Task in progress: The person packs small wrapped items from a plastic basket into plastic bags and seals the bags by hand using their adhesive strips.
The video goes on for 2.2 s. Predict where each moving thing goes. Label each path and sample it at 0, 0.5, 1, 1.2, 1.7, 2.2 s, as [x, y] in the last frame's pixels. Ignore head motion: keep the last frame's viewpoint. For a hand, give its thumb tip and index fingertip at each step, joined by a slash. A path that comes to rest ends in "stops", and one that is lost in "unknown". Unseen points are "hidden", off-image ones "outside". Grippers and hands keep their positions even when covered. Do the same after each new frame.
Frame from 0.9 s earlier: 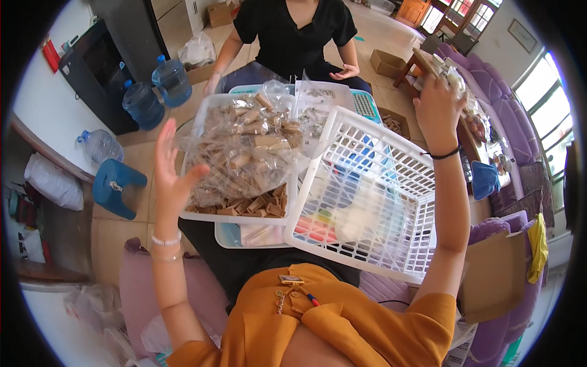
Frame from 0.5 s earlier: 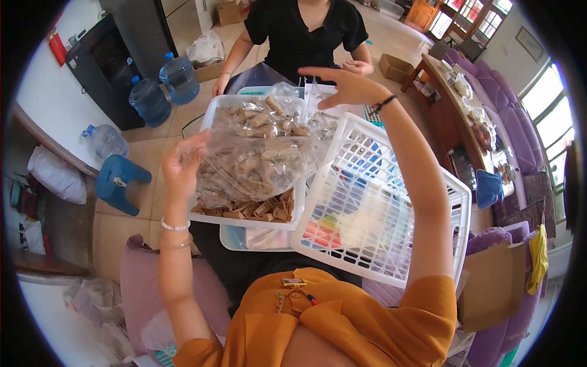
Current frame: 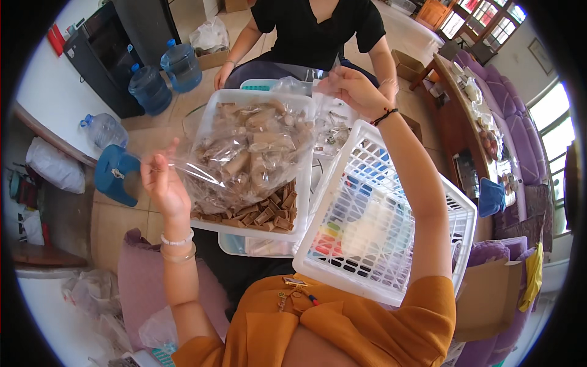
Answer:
clear plastic bag of wrapped brown items: [249, 152] [245, 151] [249, 161] [248, 164] [234, 173] [242, 164]
left hand: [157, 158]/[161, 155] [147, 160]/[152, 163] [165, 176]/[174, 164] [171, 179]/[178, 171] [174, 192]/[172, 188] [177, 196]/[169, 170]
right hand: [330, 77]/[330, 82] [314, 76]/[318, 77] [298, 89]/[308, 91] [304, 118]/[315, 98] [258, 170]/[235, 123] [346, 90]/[323, 72]

